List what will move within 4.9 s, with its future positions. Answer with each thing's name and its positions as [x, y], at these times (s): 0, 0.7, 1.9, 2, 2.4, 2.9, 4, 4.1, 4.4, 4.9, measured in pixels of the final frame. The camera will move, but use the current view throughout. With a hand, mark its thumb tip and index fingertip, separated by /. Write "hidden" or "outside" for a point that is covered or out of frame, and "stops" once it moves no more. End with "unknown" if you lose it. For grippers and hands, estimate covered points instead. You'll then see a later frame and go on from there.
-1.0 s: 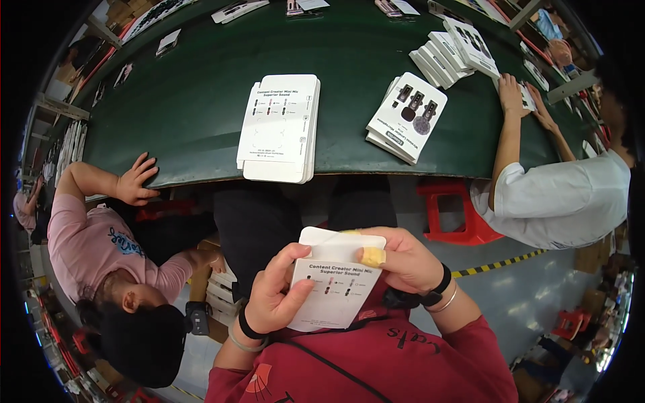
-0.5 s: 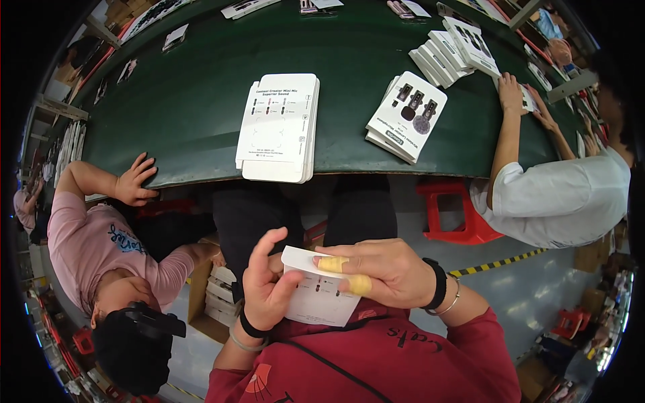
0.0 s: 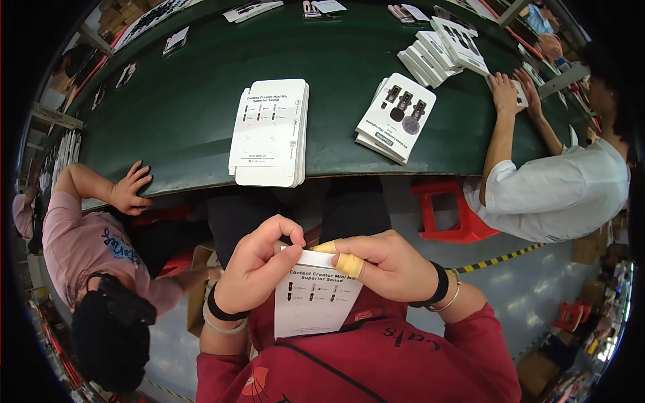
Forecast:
white printed microphone box: [315, 293] [325, 288] [397, 103] stops
white printed microphone box: [268, 129] [268, 129] [273, 130] [269, 130] [316, 152] [321, 256] [336, 276] [337, 278] [335, 282] [330, 283]
left hand: [295, 253]/[298, 245] [308, 261]/[291, 263] [253, 135]/[239, 135] [251, 133]/[238, 134] [286, 176]/[281, 168] [310, 296]/[347, 241] [314, 273]/[303, 239] [314, 275]/[302, 240] [310, 274]/[296, 240] [308, 267]/[311, 241]
right hand: [335, 268]/[317, 251] [331, 287]/[321, 245] [392, 146]/[385, 126] [388, 146]/[380, 127] [355, 144]/[361, 124] [350, 248]/[365, 231] [373, 241]/[350, 221] [369, 243]/[345, 225] [362, 258]/[341, 233] [353, 267]/[337, 249]

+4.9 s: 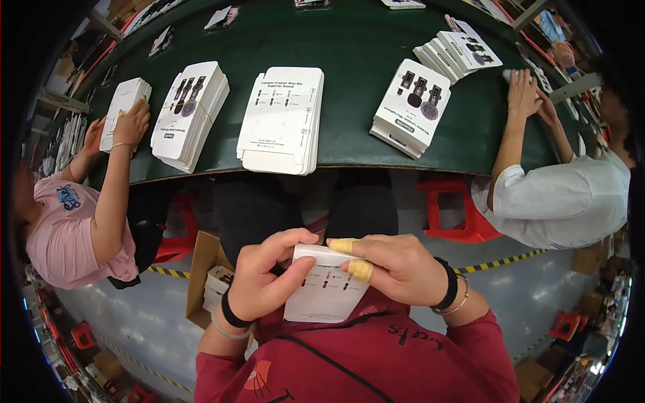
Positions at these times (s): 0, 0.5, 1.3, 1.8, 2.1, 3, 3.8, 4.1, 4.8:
white printed microphone box: [326, 284] [330, 291] [340, 273] [422, 95] [420, 101] stops
white printed microphone box: [279, 118] [279, 118] [279, 118] [280, 115] [277, 114] [328, 268] [331, 272] [326, 276] [321, 286]
left hand: [305, 265]/[310, 237] [312, 249]/[311, 245] [309, 225]/[299, 226] [268, 129]/[241, 112] [251, 124]/[246, 126] [318, 305]/[351, 257] [307, 261]/[298, 227] [302, 267]/[294, 235] [294, 254]/[301, 236]
right hand: [352, 268]/[336, 247] [354, 257]/[337, 244] [369, 269]/[366, 238] [419, 131]/[418, 114] [417, 145]/[416, 125] [365, 264]/[375, 247] [380, 237]/[366, 212] [355, 243]/[332, 222] [344, 264]/[328, 246]

